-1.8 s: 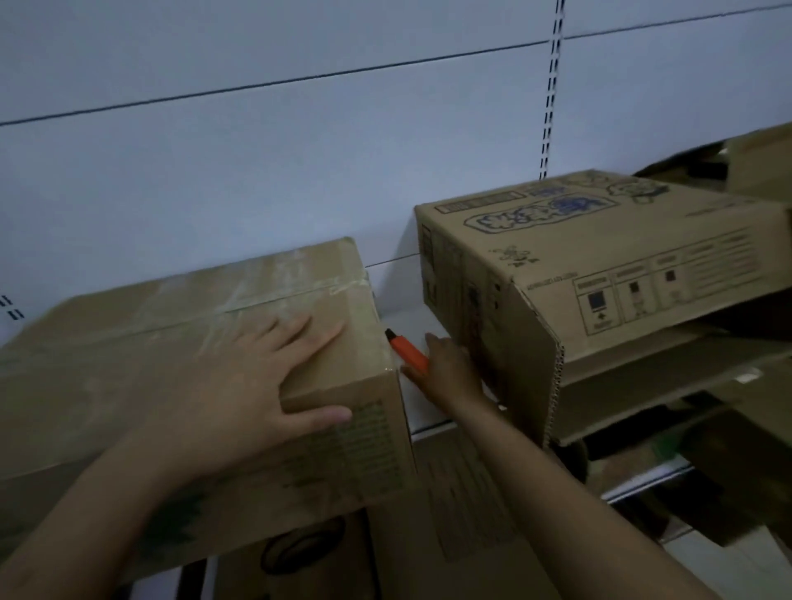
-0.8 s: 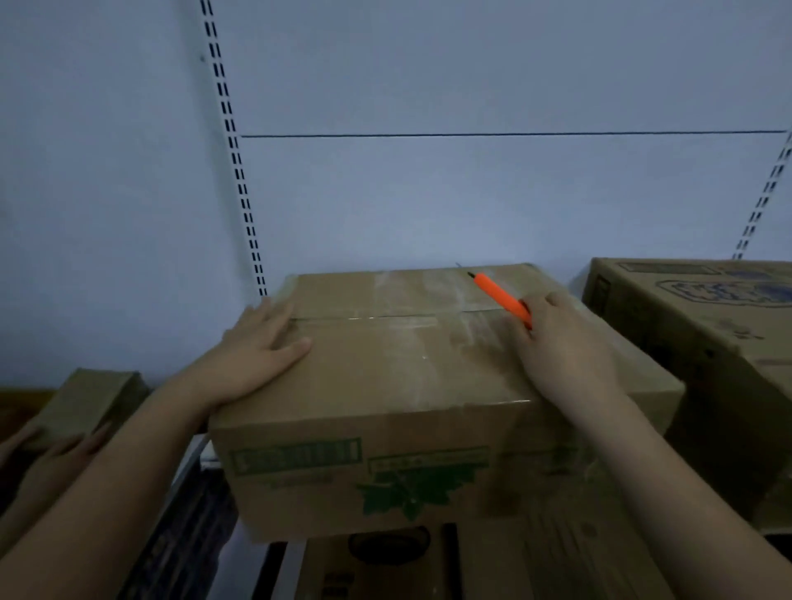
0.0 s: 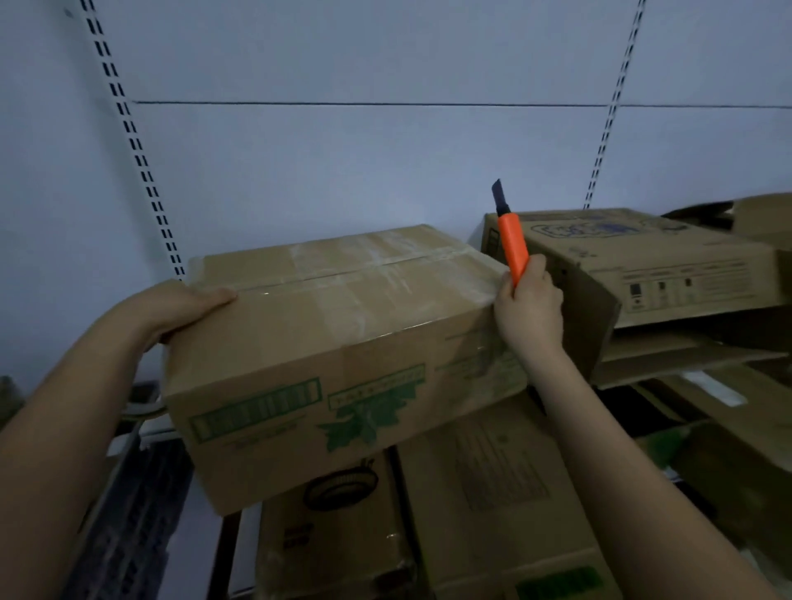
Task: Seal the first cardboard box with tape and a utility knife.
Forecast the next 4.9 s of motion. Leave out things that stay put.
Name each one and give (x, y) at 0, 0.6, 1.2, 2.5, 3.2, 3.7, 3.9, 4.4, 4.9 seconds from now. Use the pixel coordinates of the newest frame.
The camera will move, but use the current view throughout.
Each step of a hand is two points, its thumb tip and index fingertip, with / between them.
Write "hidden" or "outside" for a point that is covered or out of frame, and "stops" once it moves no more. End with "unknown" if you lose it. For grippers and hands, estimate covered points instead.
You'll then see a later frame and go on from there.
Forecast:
taped cardboard box with green print: (346, 353) (383, 384) (400, 386) (413, 350) (442, 371) stops
orange utility knife: (512, 244) (472, 311) (548, 272) (498, 281) (522, 404) (605, 350) (480, 293) (485, 306) (485, 306)
yellow roll of clear tape: hidden (222, 533) (412, 545) (481, 472) (484, 477) (470, 498) (472, 501) (469, 508) (449, 473)
left hand: (244, 287)/(213, 306) (298, 429)/(263, 384) (439, 454)/(318, 402) (484, 419)/(459, 417) (468, 433)/(464, 433) (467, 442)/(461, 448) (472, 428)/(463, 449) (482, 421)/(476, 441) (480, 446)/(428, 353)
right hand: (506, 271)/(524, 262) (461, 360)/(467, 340) (536, 316)/(536, 312) (525, 310)/(522, 301) (563, 425)/(539, 386) (629, 378)/(599, 325) (505, 299)/(488, 267) (480, 437)/(473, 414) (471, 401)/(470, 401)

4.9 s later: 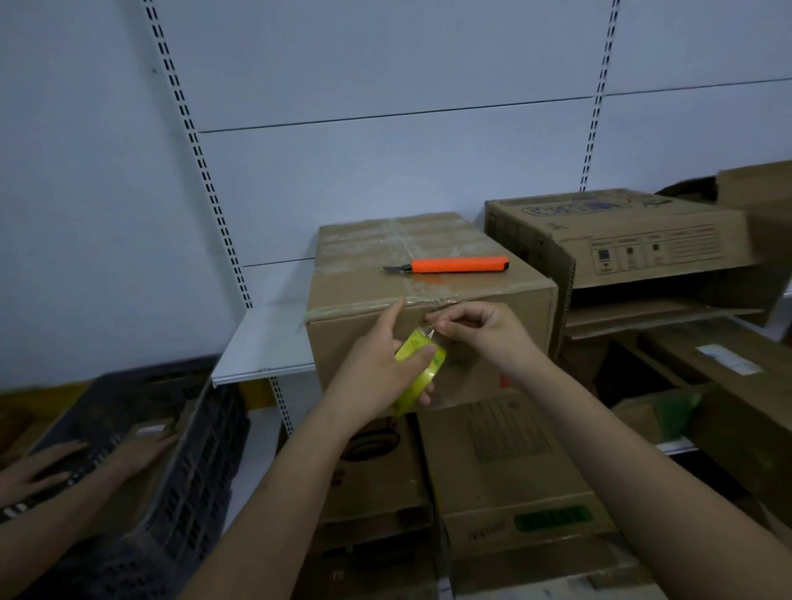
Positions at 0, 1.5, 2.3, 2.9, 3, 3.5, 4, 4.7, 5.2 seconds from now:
orange utility knife: (453, 265) (453, 265) (453, 265) (453, 265) (453, 265) (436, 248) (399, 249) (402, 250) (349, 276)
yellow roll of clear tape: (416, 369) (289, 333) (293, 336) (300, 337) (301, 335) (295, 342) (287, 327) (277, 334) (272, 356)
left hand: (434, 347)/(404, 292) (317, 326)/(302, 317) (326, 325)/(331, 305) (327, 321)/(331, 303) (331, 318)/(331, 302) (313, 347)/(322, 289) (305, 338)/(303, 299) (297, 322)/(304, 296) (304, 326)/(302, 326)
right hand: (437, 327)/(434, 325) (561, 286)/(559, 285) (519, 295)/(511, 272) (533, 266)/(533, 241) (545, 258)/(533, 242) (445, 248)/(470, 267) (412, 259)/(437, 260) (413, 262)/(437, 257) (339, 298)/(345, 293)

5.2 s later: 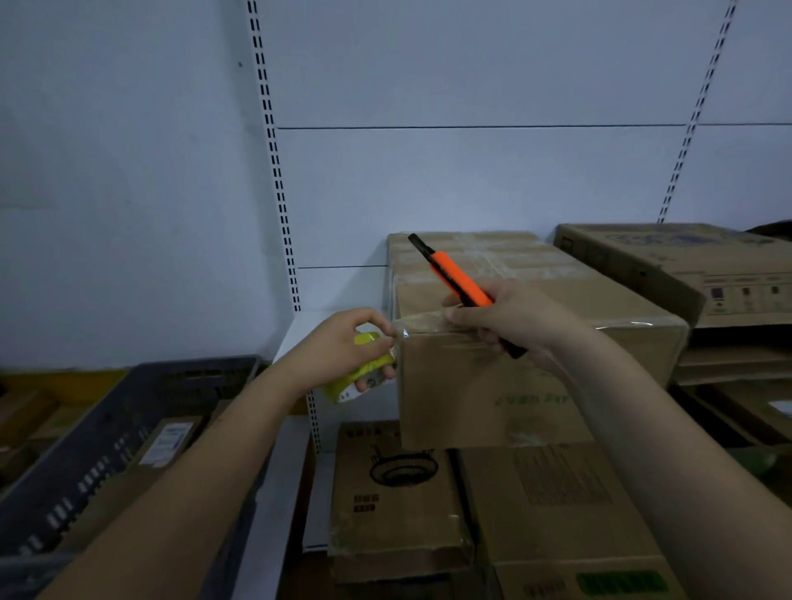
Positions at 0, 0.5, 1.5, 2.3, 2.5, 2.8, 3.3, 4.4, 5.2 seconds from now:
taped cardboard box with green print: (520, 336) (518, 343) (510, 343) (527, 342) (538, 341) (545, 331) (550, 336) (534, 342) (534, 342)
orange utility knife: (464, 288) (453, 286) (451, 276) (504, 354) (526, 316) (510, 301) (501, 298) (406, 397) (544, 363)
yellow roll of clear tape: (358, 369) (327, 368) (353, 344) (387, 348) (388, 348) (380, 350) (364, 373) (343, 361) (342, 324)
left hand: (396, 338)/(392, 338) (371, 347)/(378, 300) (380, 334)/(387, 324) (411, 333)/(418, 328) (413, 336)/(417, 312) (409, 353)/(407, 308) (395, 350)/(399, 337) (380, 339)/(373, 341) (350, 288)/(338, 298)
right hand: (445, 311)/(447, 306) (430, 318)/(432, 312) (431, 310)/(436, 298) (474, 367)/(477, 324) (492, 339)/(493, 308) (476, 319)/(471, 309) (471, 316)/(471, 310) (392, 421)/(404, 415) (515, 379)/(515, 390)

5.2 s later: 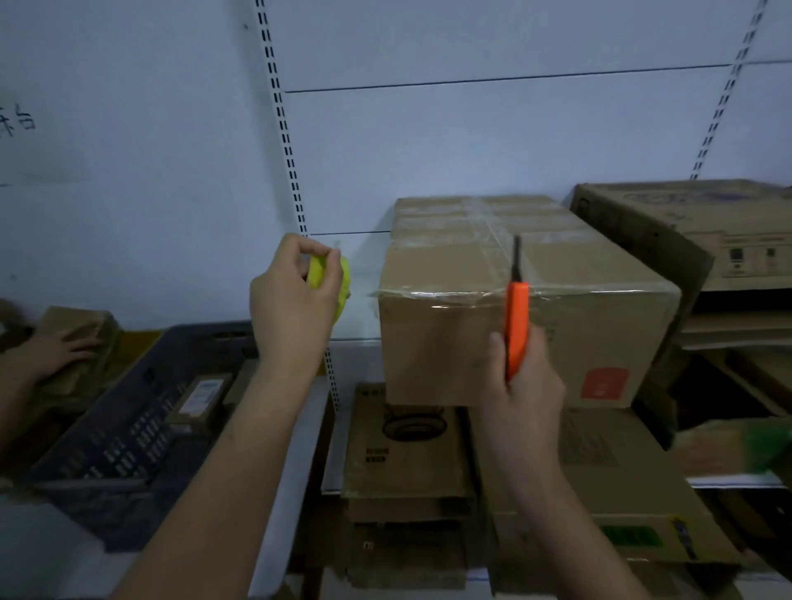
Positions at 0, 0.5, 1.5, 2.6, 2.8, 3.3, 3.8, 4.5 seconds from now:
taped cardboard box with green print: (514, 299) (523, 300) (423, 311) (428, 299) (428, 293) (447, 299) (452, 274) (427, 286)
orange utility knife: (516, 319) (709, 286) (574, 303) (577, 240) (520, 255) (607, 226) (624, 269) (586, 265)
yellow roll of clear tape: (329, 282) (386, 310) (306, 313) (286, 287) (267, 253) (356, 236) (334, 237) (327, 285)
left hand: (336, 248)/(326, 258) (385, 282)/(377, 289) (375, 286)/(311, 292) (339, 300)/(284, 278) (310, 272)/(269, 243) (411, 265)/(382, 235) (371, 251)/(353, 233) (375, 266)/(343, 259)
right hand: (491, 335)/(491, 346) (683, 296)/(677, 305) (558, 296)/(545, 293) (552, 267)/(556, 272) (513, 278)/(522, 283) (567, 235)/(590, 242) (584, 297)/(618, 300) (555, 290)/(578, 289)

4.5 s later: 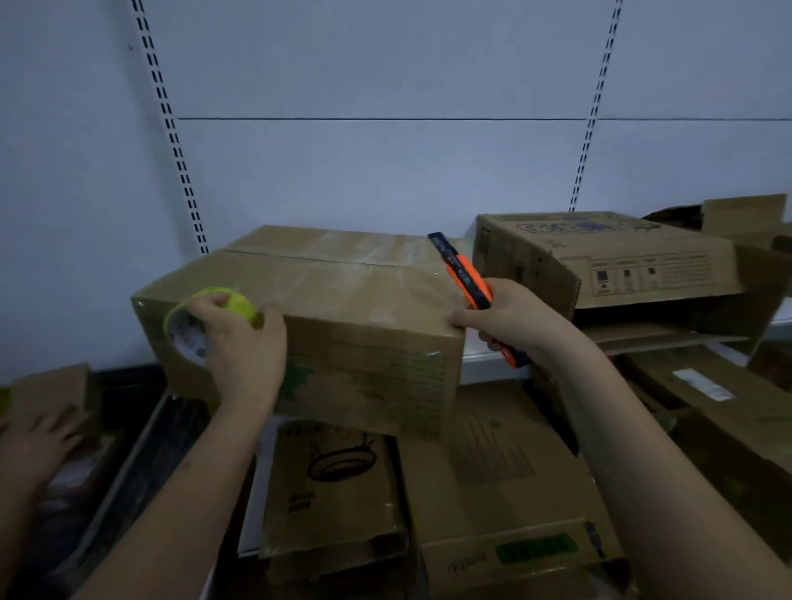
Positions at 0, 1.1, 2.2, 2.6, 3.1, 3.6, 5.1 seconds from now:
taped cardboard box with green print: (322, 322) (391, 353) (320, 346) (320, 346) (320, 346) (320, 346) (338, 339)
orange utility knife: (474, 293) (494, 377) (393, 286) (401, 251) (548, 302) (504, 307) (499, 310)
yellow roll of clear tape: (210, 327) (227, 301) (265, 280) (314, 312) (141, 357) (106, 367) hidden
left hand: (267, 303)/(229, 297) (299, 317)/(261, 285) (273, 225)/(267, 233) (333, 254)/(334, 214) (187, 351)/(186, 323) (118, 355)/(73, 364) (206, 348)/(246, 309)
right hand: (448, 318)/(469, 316) (468, 381)/(477, 371) (365, 242)/(359, 269) (338, 249)/(358, 262) (494, 294)/(509, 297) (454, 301)/(467, 306) (465, 309)/(467, 305)

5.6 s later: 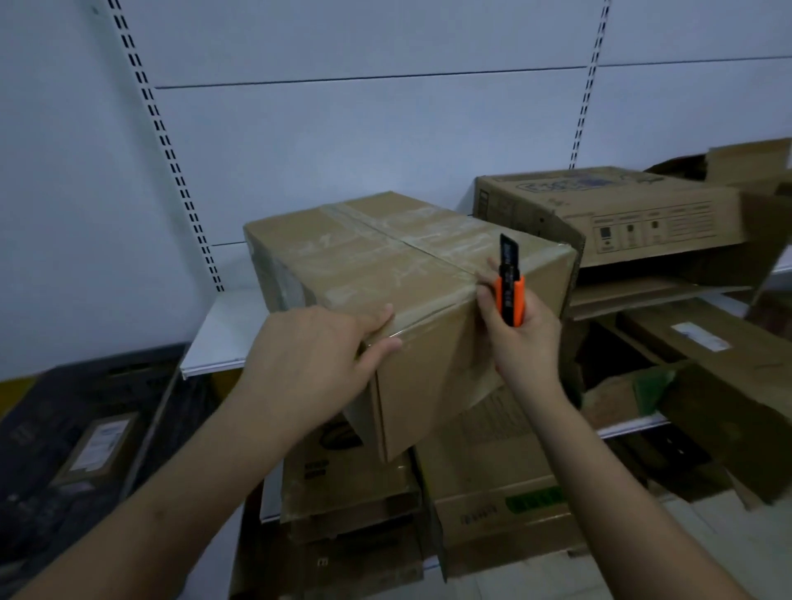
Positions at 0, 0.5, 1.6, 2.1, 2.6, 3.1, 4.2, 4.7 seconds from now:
taped cardboard box with green print: (408, 303) (421, 301) (414, 299) (414, 296) (385, 315) (371, 308) (381, 204) (369, 217)
orange utility knife: (510, 292) (540, 294) (454, 397) (455, 341) (375, 334) (535, 277) (606, 81) (496, 244)
yellow roll of clear tape: hidden (408, 369) (391, 364) (370, 384) (246, 387) (209, 360) (79, 50) (213, 284)
left hand: (406, 333)/(405, 284) (444, 362)/(406, 350) (406, 341)/(410, 343) (384, 342)/(387, 350) (238, 350)/(234, 357) (263, 328)/(207, 336) outside (262, 272)/(205, 258)
right hand: (480, 288)/(476, 277) (509, 289)/(500, 283) (450, 418)/(461, 399) (438, 328)/(454, 326) (343, 331)/(344, 283) (518, 265)/(525, 302) (565, 28)/(555, 93) (463, 250)/(475, 271)

